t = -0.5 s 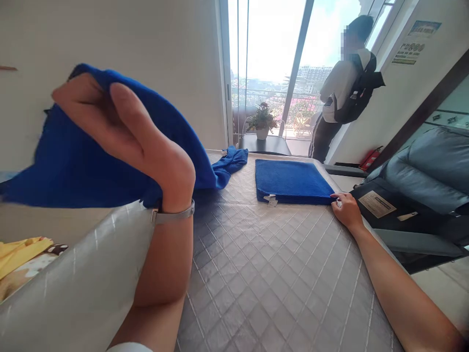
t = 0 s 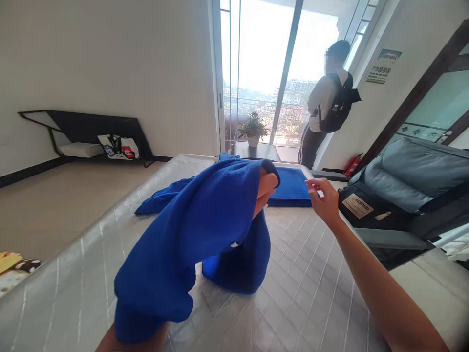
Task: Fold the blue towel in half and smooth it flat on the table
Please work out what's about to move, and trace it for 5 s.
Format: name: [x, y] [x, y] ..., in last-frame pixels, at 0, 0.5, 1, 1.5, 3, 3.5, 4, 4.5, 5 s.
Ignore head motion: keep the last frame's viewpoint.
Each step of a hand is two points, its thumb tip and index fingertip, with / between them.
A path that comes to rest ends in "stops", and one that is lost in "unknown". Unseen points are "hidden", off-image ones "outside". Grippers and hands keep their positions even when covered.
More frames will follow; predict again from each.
long blue towel with white tag: [85, 227] hidden hidden hidden [162, 301] [91, 320] hidden hidden [241, 275]

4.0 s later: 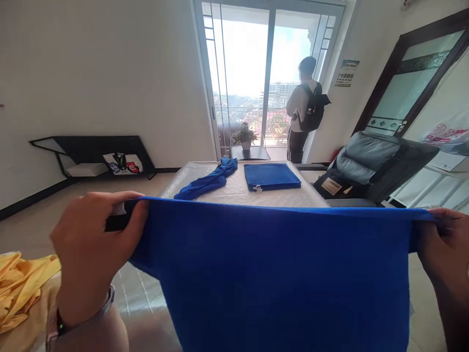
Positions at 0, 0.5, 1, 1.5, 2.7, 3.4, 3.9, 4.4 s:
long blue towel with white tag: [282, 274] [239, 183] [249, 221] [247, 230] [245, 234] [247, 235] stops
left hand: [134, 212]/[134, 202] [115, 165]/[108, 159] [180, 256]/[184, 254] [163, 276]/[168, 274] [185, 206]/[187, 206] [191, 208]/[193, 204] [196, 211]/[193, 205] [197, 211]/[192, 205]
right hand: [414, 214]/[423, 213] [354, 168]/[358, 165] [328, 233]/[328, 235] [336, 246]/[334, 244] [287, 207]/[286, 203] [294, 205]/[294, 201] [294, 205]/[295, 201] [297, 204]/[299, 200]

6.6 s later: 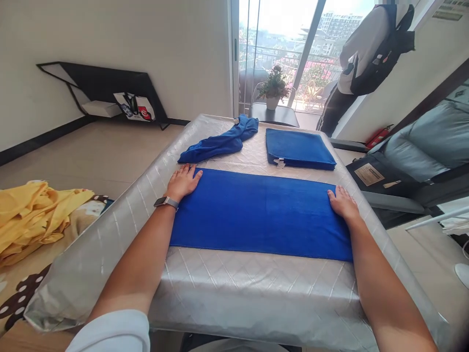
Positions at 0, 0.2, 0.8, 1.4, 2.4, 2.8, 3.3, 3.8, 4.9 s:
left hand: [201, 172]/[194, 165] [200, 171]/[192, 164] [271, 187]/[268, 178] [246, 182]/[241, 174] [200, 173]/[194, 165] [260, 197]/[259, 184] [262, 200]/[260, 186] [234, 183]/[226, 173] [232, 185]/[234, 179]
right hand: [329, 190]/[337, 186] [332, 190]/[338, 186] [271, 186]/[271, 176] [303, 188]/[306, 180] [336, 193]/[339, 187] [303, 194]/[302, 183] [265, 195]/[269, 184] [305, 193]/[311, 184] [301, 194]/[301, 184]

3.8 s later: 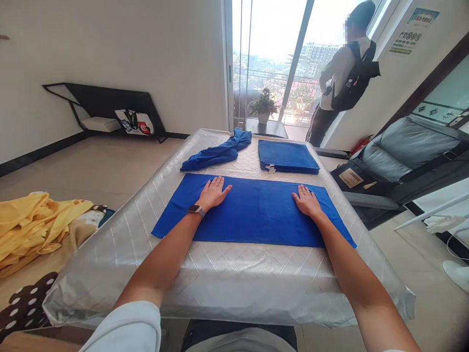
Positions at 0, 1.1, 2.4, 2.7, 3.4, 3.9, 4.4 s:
left hand: [230, 186]/[223, 179] [229, 188]/[230, 184] [226, 181]/[221, 175] [201, 179]/[194, 172] [200, 178]/[191, 172] [233, 185]/[233, 179] [264, 189]/[261, 183]
right hand: [293, 194]/[298, 186] [289, 194]/[289, 186] [297, 189]/[303, 183] [311, 190]/[317, 185] [315, 191]/[318, 185] [294, 190]/[291, 184] [259, 192]/[258, 182]

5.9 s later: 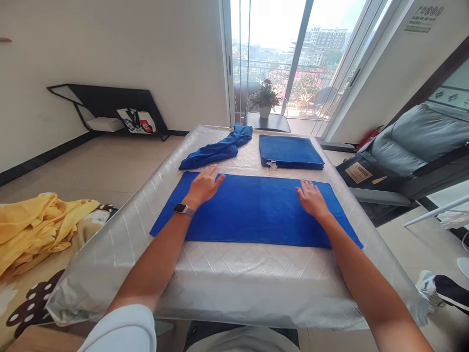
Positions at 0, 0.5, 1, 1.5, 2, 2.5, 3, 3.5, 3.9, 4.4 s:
left hand: [224, 177]/[220, 167] [245, 210]/[242, 195] [183, 214]/[176, 201] [263, 233]/[262, 212] [179, 218]/[169, 204] [230, 210]/[225, 193] [249, 205]/[243, 192] [181, 206]/[175, 194] [244, 190]/[237, 180] [257, 185]/[251, 177]
right hand: [298, 188]/[301, 180] [276, 210]/[280, 198] [340, 220]/[345, 209] [256, 224]/[259, 208] [334, 227]/[335, 213] [284, 210]/[285, 197] [266, 206]/[270, 194] [331, 211]/[333, 201] [281, 194]/[280, 186] [265, 188]/[267, 180]

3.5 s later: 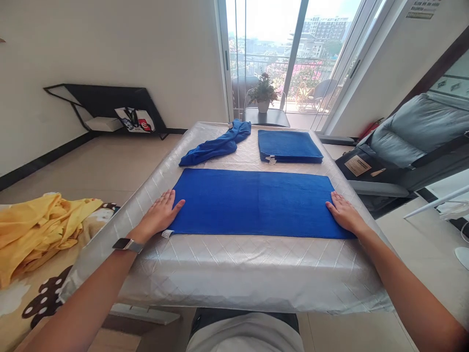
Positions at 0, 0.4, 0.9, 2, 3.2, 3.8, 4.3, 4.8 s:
left hand: [182, 202]/[175, 191] [243, 184]/[236, 176] [255, 180]/[250, 172] [197, 173]/[189, 168] [250, 181]/[248, 173] [196, 175]/[192, 169] [194, 171]/[191, 168] [262, 182]/[259, 174]
right hand: [329, 203]/[331, 194] [279, 188]/[279, 180] [264, 183]/[266, 175] [319, 182]/[324, 177] [273, 183]/[274, 175] [314, 183]/[319, 176] [318, 182]/[319, 174] [256, 185]/[256, 175]

